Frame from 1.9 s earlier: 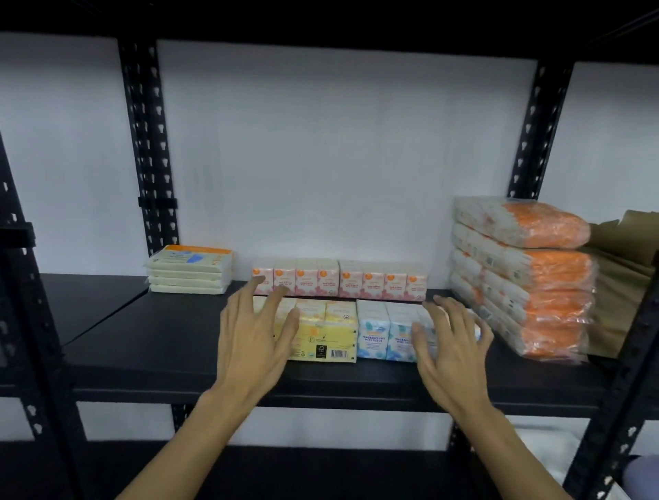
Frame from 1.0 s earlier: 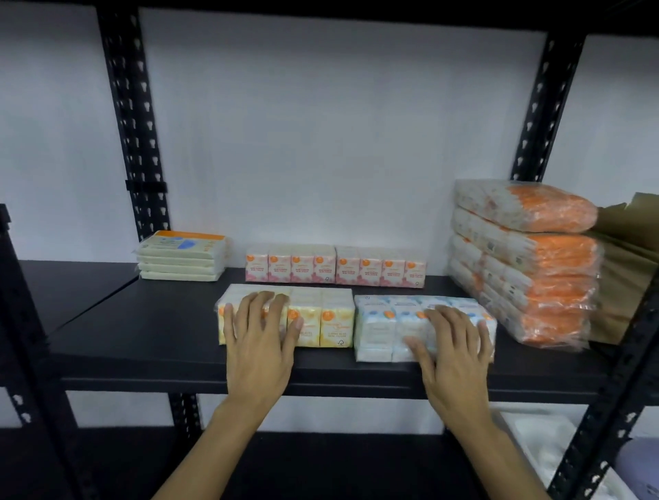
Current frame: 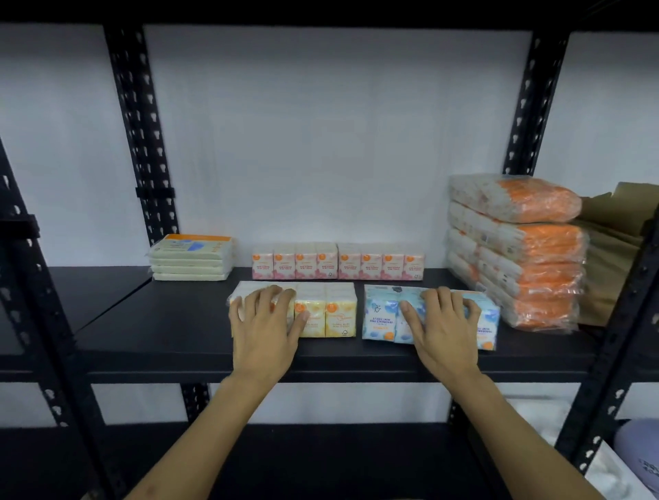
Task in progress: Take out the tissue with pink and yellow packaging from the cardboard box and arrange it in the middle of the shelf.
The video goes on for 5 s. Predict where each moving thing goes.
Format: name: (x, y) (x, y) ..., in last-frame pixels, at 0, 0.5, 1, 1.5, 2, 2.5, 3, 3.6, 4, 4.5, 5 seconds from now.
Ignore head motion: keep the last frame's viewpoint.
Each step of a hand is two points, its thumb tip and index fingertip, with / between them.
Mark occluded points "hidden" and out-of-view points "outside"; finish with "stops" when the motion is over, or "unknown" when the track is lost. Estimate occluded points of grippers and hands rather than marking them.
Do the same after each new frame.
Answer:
yellow tissue multipack: (292, 310) (292, 310) (292, 310) (292, 310) (292, 310) (291, 290) (293, 276) stops
blue tissue multipack: (430, 318) (421, 310) (410, 283) (420, 285) (420, 315) (400, 291) (389, 277) stops
left hand: (301, 315)/(288, 299) (328, 317)/(320, 277) (329, 319)/(319, 279) (328, 319)/(320, 280) (330, 322)/(318, 288) (323, 306)/(316, 270) (320, 287)/(314, 257) (326, 288)/(315, 248) (330, 314)/(311, 276) (335, 399)/(310, 348) outside
right hand: (407, 304)/(425, 304) (377, 313)/(379, 274) (408, 247)/(426, 207) (447, 255)/(459, 245) (416, 321)/(448, 270) (380, 303)/(389, 265) (372, 286)/(381, 255) (368, 284)/(391, 241) (365, 314)/(380, 294) (376, 369)/(385, 342) outside

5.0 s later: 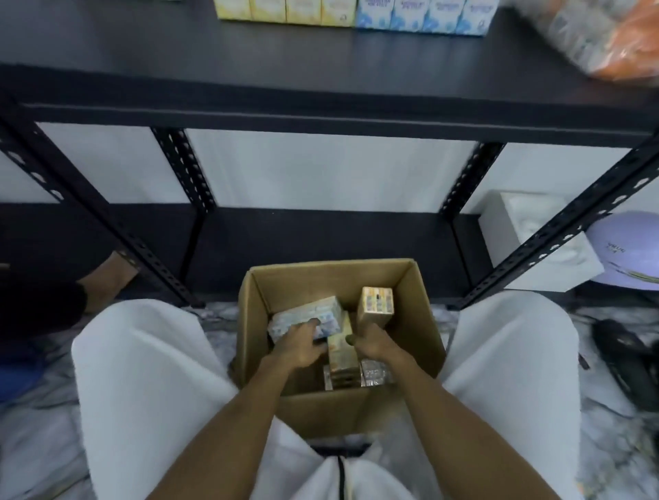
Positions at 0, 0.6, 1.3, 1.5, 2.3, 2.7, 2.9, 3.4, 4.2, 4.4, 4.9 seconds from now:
blue tissue multipack: (305, 320) (305, 311) (308, 311) (316, 326) (243, 209) outside outside outside outside outside (287, 13)
yellow tissue multipack: (343, 350) (339, 332) (338, 332) (342, 342) (426, 242) outside outside outside outside outside outside
left hand: (327, 346)/(317, 323) (331, 333)/(320, 309) (328, 316)/(315, 315) (319, 329)/(312, 328) (209, 178)/(225, 182) outside outside (305, 35)/outside outside outside outside
right hand: (346, 341)/(353, 335) (343, 356)/(352, 353) (352, 358)/(357, 359) (354, 354)/(359, 353) (518, 281)/(489, 261) (598, 33)/(564, 38) (616, 16)/(593, 44) (526, 9)/(531, 5) outside outside outside

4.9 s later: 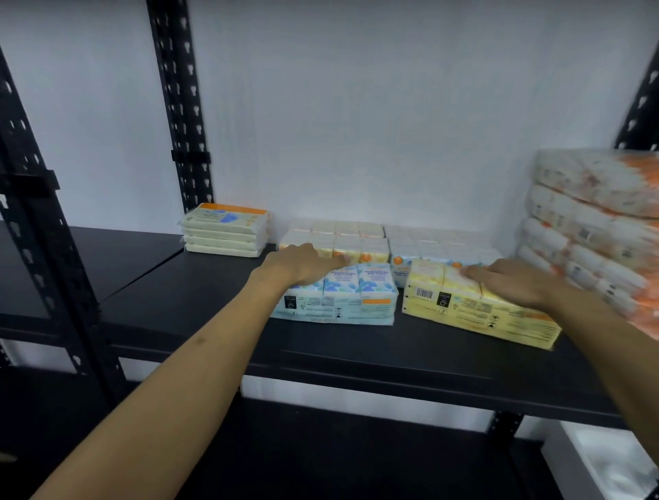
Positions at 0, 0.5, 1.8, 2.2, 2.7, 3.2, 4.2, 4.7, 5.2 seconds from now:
blue tissue multipack: (332, 294) (324, 297) (324, 306) (332, 319) (331, 309) (331, 308) (330, 301) (324, 262) (327, 270)
yellow tissue multipack: (481, 303) (481, 310) (479, 311) (480, 309) (487, 315) (481, 310) (490, 318) (484, 268) (484, 281)
left hand: (354, 257)/(315, 259) (339, 245)/(309, 286) (333, 319)/(326, 283) (356, 327)/(341, 282) (362, 319)/(339, 270) (354, 329)/(332, 277) (383, 328)/(409, 271) (348, 202)/(326, 177) (357, 254)/(363, 162)
right hand: (462, 262)/(474, 272) (466, 271)/(476, 284) (467, 311)/(482, 294) (468, 311)/(484, 290) (471, 362)/(477, 324) (483, 273)/(487, 276) (438, 331)/(442, 273) (476, 238)/(486, 228) (475, 251)/(496, 174)

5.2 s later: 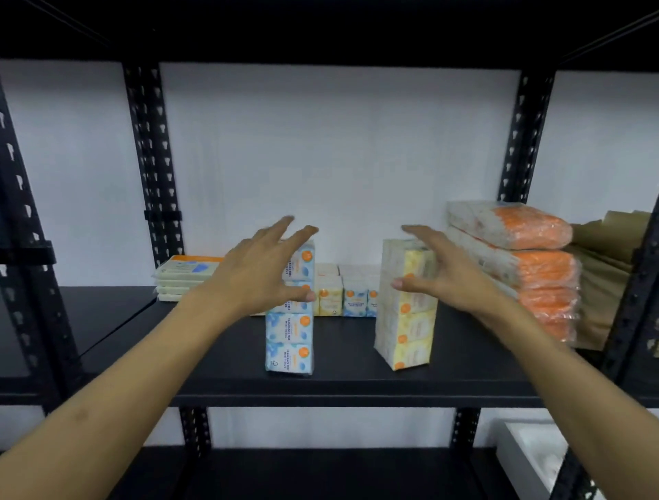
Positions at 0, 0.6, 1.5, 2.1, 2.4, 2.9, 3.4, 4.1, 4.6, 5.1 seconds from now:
blue tissue multipack: (290, 306) (278, 330) (290, 317) (290, 312) (291, 302) stops
yellow tissue multipack: (406, 304) (412, 338) (405, 318) (400, 311) (400, 301) stops
left hand: (312, 291)/(312, 224) (264, 323)/(221, 312) (327, 322)/(308, 291) (328, 321)/(306, 281) (315, 352)/(297, 321) (341, 483)/(318, 435) outside outside outside outside
right hand: (395, 283)/(405, 228) (438, 322)/(452, 325) (376, 333)/(388, 299) (374, 327)/(394, 282) (396, 344)/(413, 314) (390, 477)/(395, 444) outside outside outside outside

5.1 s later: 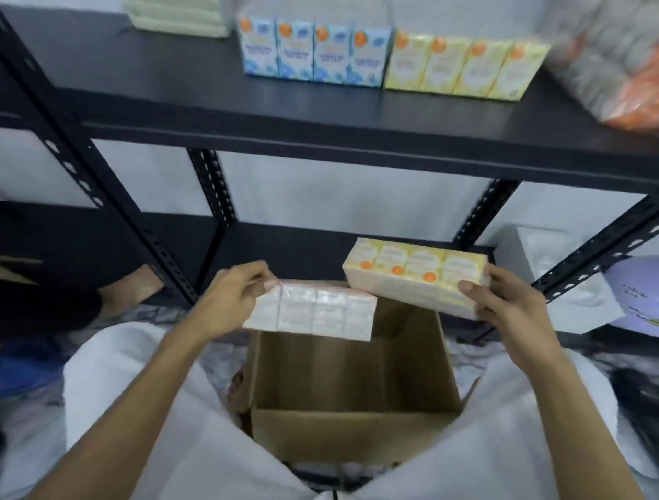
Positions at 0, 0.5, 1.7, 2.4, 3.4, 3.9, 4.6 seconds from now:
pink tissue multipack: (310, 310) (255, 28) (310, 62) stops
yellow tissue multipack: (416, 276) (521, 47) (488, 62) (493, 62) (490, 62) (492, 62) (495, 64)
left hand: (273, 280)/(272, 290) outside (311, 78)/(290, 37) (308, 120)/(302, 85) (321, 56)/(312, 27) (314, 122)/(310, 98) (369, 57)/(344, 31)
right hand: (463, 285)/(470, 267) (626, 67)/(620, 45) (493, 55)/(510, 43) (495, 58)/(515, 43) (493, 52)/(498, 50) (491, 56)/(495, 52) (458, 106)/(510, 53)

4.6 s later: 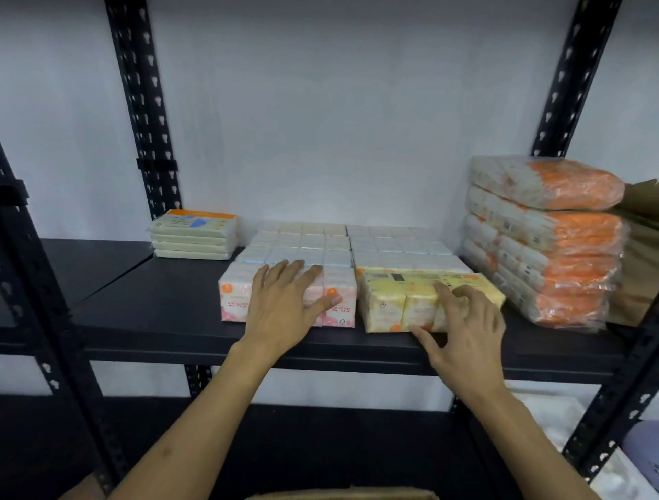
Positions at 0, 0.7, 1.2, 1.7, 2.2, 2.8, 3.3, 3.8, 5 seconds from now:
yellow tissue multipack: (430, 301) (418, 268) (436, 272) (440, 292) (427, 308) (422, 294) (421, 298) stops
left hand: (335, 294)/(316, 269) (336, 293)/(318, 264) (334, 294)/(317, 263) (335, 293)/(318, 264) (341, 299)/(318, 265) (348, 304)/(320, 263) (315, 299)/(288, 254) (270, 245)/(242, 229) (340, 257)/(325, 240)
right hand: (412, 324)/(441, 286) (404, 249)/(415, 224) (439, 233)/(455, 177) (472, 270)/(502, 264) (411, 317)/(431, 257) (394, 309)/(403, 270) (406, 316)/(418, 259) (438, 287)/(444, 250) (378, 260)/(387, 244)

